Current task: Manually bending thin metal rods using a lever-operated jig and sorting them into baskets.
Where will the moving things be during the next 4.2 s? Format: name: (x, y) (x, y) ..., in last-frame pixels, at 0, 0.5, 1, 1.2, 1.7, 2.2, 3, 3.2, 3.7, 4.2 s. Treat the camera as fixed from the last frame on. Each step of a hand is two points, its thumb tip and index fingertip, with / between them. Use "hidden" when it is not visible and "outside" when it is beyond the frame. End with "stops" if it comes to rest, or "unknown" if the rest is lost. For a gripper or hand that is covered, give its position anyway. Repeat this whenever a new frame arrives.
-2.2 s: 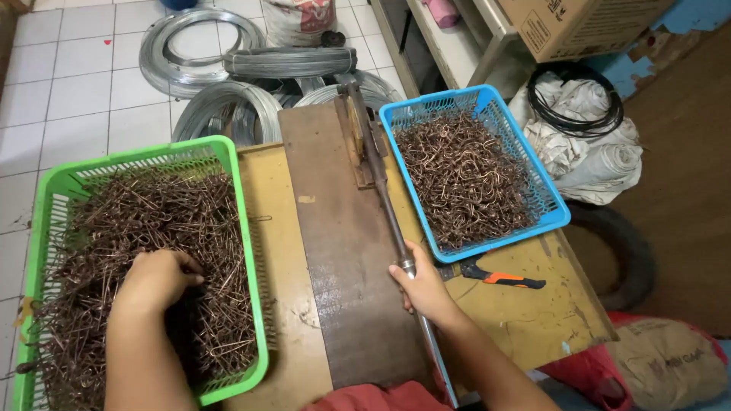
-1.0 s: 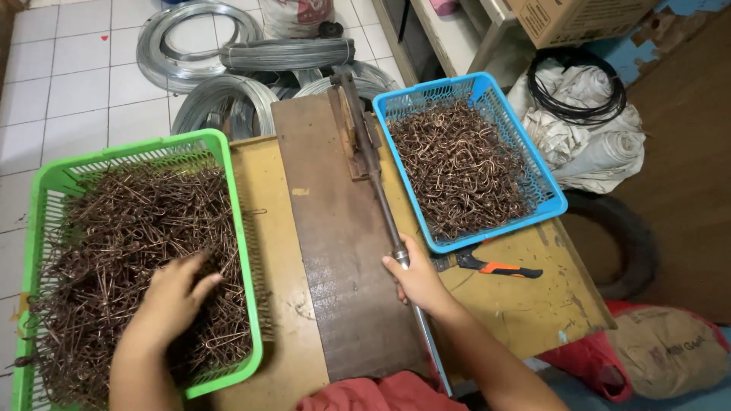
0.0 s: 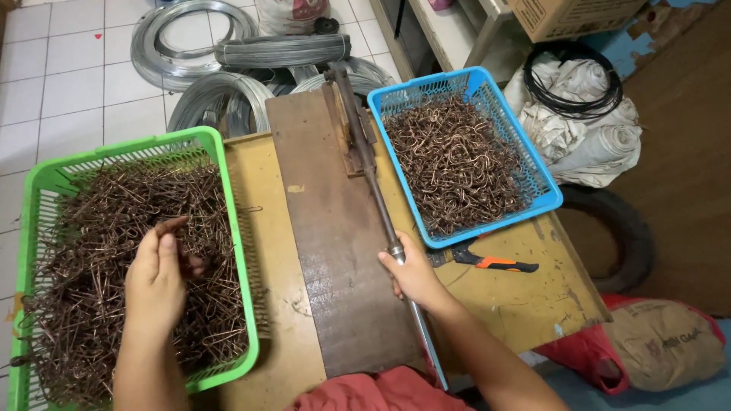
long steel lever handle: (396, 250) (396, 250) (399, 251) (400, 251) (399, 252) (403, 214) stops
thin folded copper-colored rod: (183, 224) (305, 195) (325, 141) (318, 149) (339, 148) (341, 142) (336, 136) (327, 134) (342, 139) (340, 139)
left hand: (167, 238)/(184, 221) (299, 200)/(305, 191) (324, 142)/(326, 137) (319, 155)/(323, 149) (341, 158)/(336, 151) (337, 154)/(334, 149) (324, 138)/(327, 143) (322, 128)/(322, 133) (338, 136)/(338, 129) (336, 141)/(335, 133)
right hand: (380, 254)/(386, 234) (383, 254)/(387, 234) (385, 254)/(393, 229) (385, 254)/(395, 229) (381, 257)/(402, 217) (388, 227)/(410, 176) (385, 228)/(400, 176) (386, 223)/(399, 176) (386, 225)/(400, 177) (391, 220)/(403, 177)

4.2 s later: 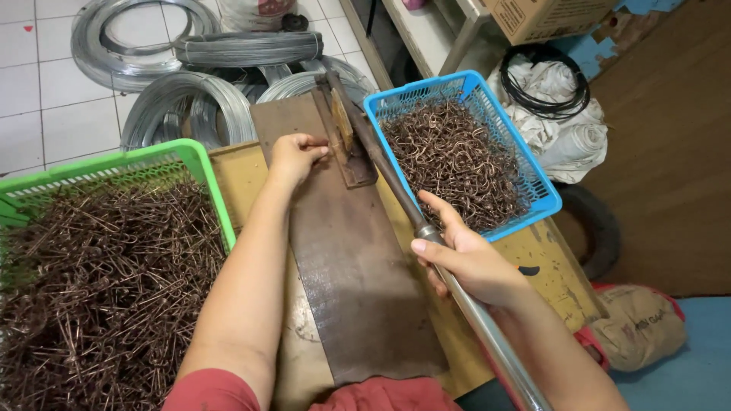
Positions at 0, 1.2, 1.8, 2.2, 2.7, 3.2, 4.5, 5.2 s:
long steel lever handle: (426, 234) (417, 250) (406, 260) (407, 260) (406, 253) (402, 253) (404, 258) (409, 254)
thin folded copper-colored rod: (332, 148) (339, 143) (343, 140) (344, 140) (350, 139) (350, 139) (350, 139) (342, 140)
left hand: (329, 151)/(328, 142) (336, 143)/(329, 132) (338, 141)/(330, 125) (339, 144)/(328, 121) (430, 208)/(437, 185) (427, 211)/(436, 184) (320, 132)/(306, 110) (334, 146)/(335, 144)
right hand: (415, 245)/(419, 195) (406, 264)/(410, 213) (388, 271)/(402, 222) (387, 271)/(405, 222) (385, 272)/(406, 251) (397, 266)/(407, 241) (397, 271)/(405, 228) (396, 272)/(402, 206)

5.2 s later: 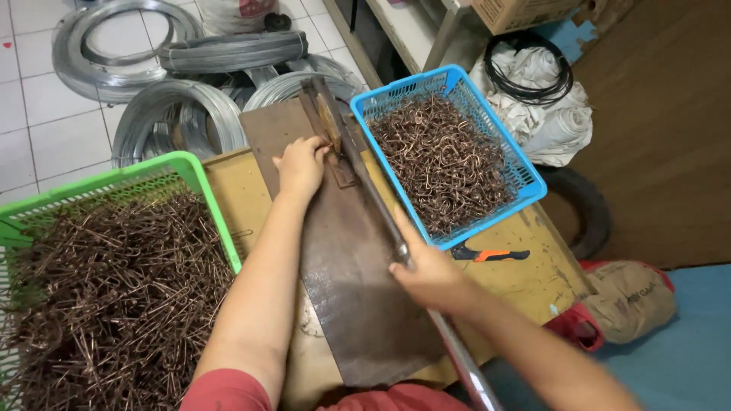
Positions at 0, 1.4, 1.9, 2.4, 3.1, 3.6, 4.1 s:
long steel lever handle: (404, 252) (395, 262) (398, 270) (397, 264) (399, 264) (412, 239) (410, 240)
thin folded copper-colored rod: (332, 144) (389, 144) hidden hidden hidden hidden hidden
thin folded copper-colored rod: hidden hidden hidden hidden (245, 231) (317, 152) (322, 143)
left hand: (325, 149)/(326, 147) (391, 155)/(392, 141) (380, 268)/(366, 219) (219, 297)/(222, 283) (253, 234)/(247, 210) (305, 148)/(293, 149) (309, 137)/(313, 141)
right hand: (393, 270)/(394, 206) (387, 276)/(387, 234) (389, 274)/(393, 235) (383, 282)/(387, 239) (387, 276)/(392, 236) (404, 258)/(409, 199) (398, 261)/(402, 199)

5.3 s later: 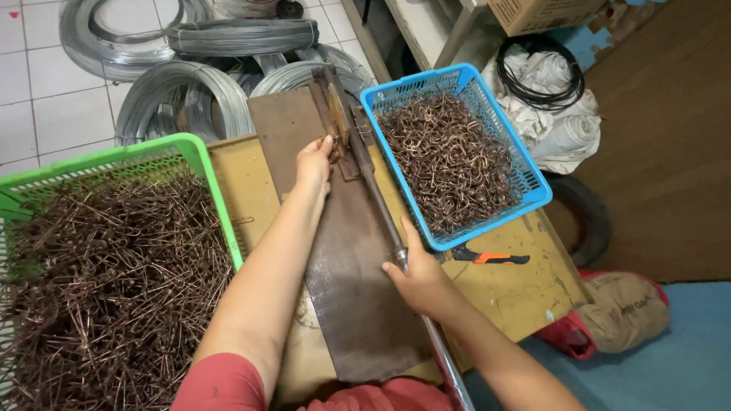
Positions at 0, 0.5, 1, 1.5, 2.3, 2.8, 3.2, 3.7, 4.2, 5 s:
long steel lever handle: (402, 256) (401, 254) (400, 250) (402, 258) (431, 211) (404, 259) (402, 260) (400, 261) (405, 267) (399, 264)
thin folded copper-colored rod: (339, 139) (348, 140) (348, 140) (348, 140) (360, 166) (334, 128) (396, 141) (486, 153) hidden hidden
left hand: (335, 135)/(332, 135) (426, 209)/(443, 188) (432, 209)/(440, 179) (339, 139)/(316, 112) (349, 167)/(346, 173) (325, 108)/(329, 118) (394, 159)/(392, 129) (468, 169)/(480, 151) (240, 284)/(236, 263) (214, 281)/(215, 271)
right hand: (389, 264)/(404, 216) (388, 265)/(408, 214) (395, 265)/(404, 217) (396, 263)/(403, 218) (420, 233)/(433, 158) (390, 266)/(393, 224) (393, 264)/(396, 225) (391, 268)/(396, 229) (388, 268)/(396, 229) (386, 267)/(392, 225)

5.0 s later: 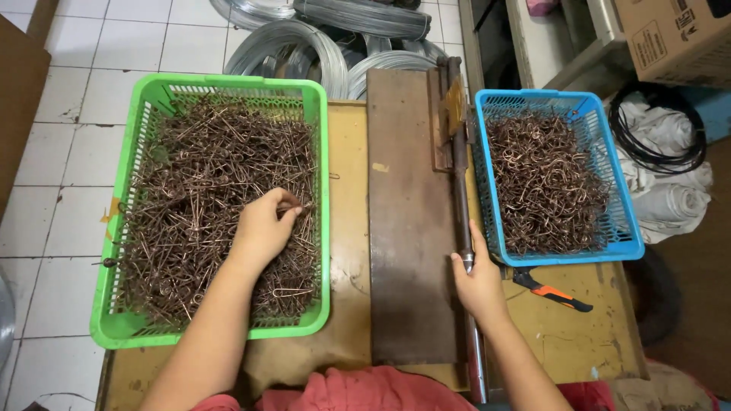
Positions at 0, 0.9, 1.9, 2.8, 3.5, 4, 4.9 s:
long steel lever handle: (467, 259) (469, 256) (499, 239) (483, 247) (476, 253) (471, 253) (476, 257)
thin folded copper-colored rod: (304, 207) (410, 137) (440, 124) (454, 122) (459, 128) stops
left hand: (300, 214)/(302, 206) (401, 143)/(399, 141) (429, 114)/(429, 108) (434, 121)/(435, 108) (511, 223)/(531, 197) (508, 224)/(531, 199) (445, 115)/(430, 88)
right hand: (453, 257)/(471, 221) (455, 256)/(472, 221) (483, 248)/(492, 203) (466, 247)/(479, 202) (461, 258)/(494, 214) (463, 256)/(487, 216) (463, 260)/(496, 217)

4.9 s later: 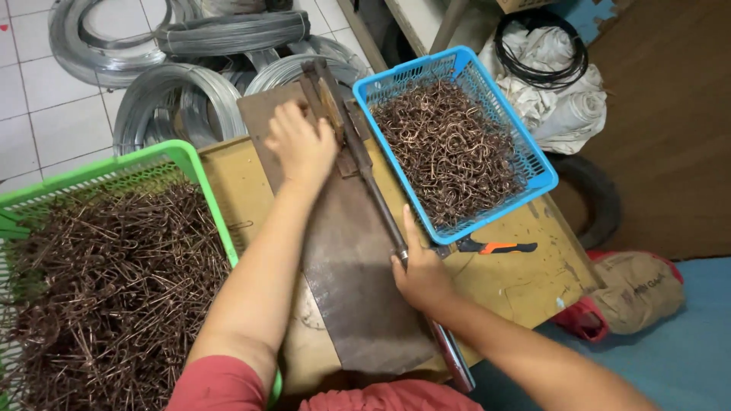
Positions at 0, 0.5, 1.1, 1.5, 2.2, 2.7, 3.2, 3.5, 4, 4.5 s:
long steel lever handle: (404, 255) (414, 239) (423, 207) (424, 218) (406, 255) stops
thin folded copper-colored rod: (344, 130) (334, 133) (341, 142) (350, 167) (360, 176) hidden hidden hidden hidden hidden
left hand: (323, 123)/(296, 104) (324, 135)/(327, 135) (330, 146)/(333, 146) (336, 172)/(339, 170) (346, 176)/(349, 175) (427, 148)/(400, 107) (334, 224)/(308, 186) (204, 253)/(181, 238) (206, 246)/(197, 251) (165, 254)/(173, 259)
right hand: (394, 262)/(408, 208) (400, 250)/(417, 187) (408, 222)/(421, 147) (405, 238)/(417, 160) (391, 266)/(404, 212) (394, 261)/(401, 216) stops

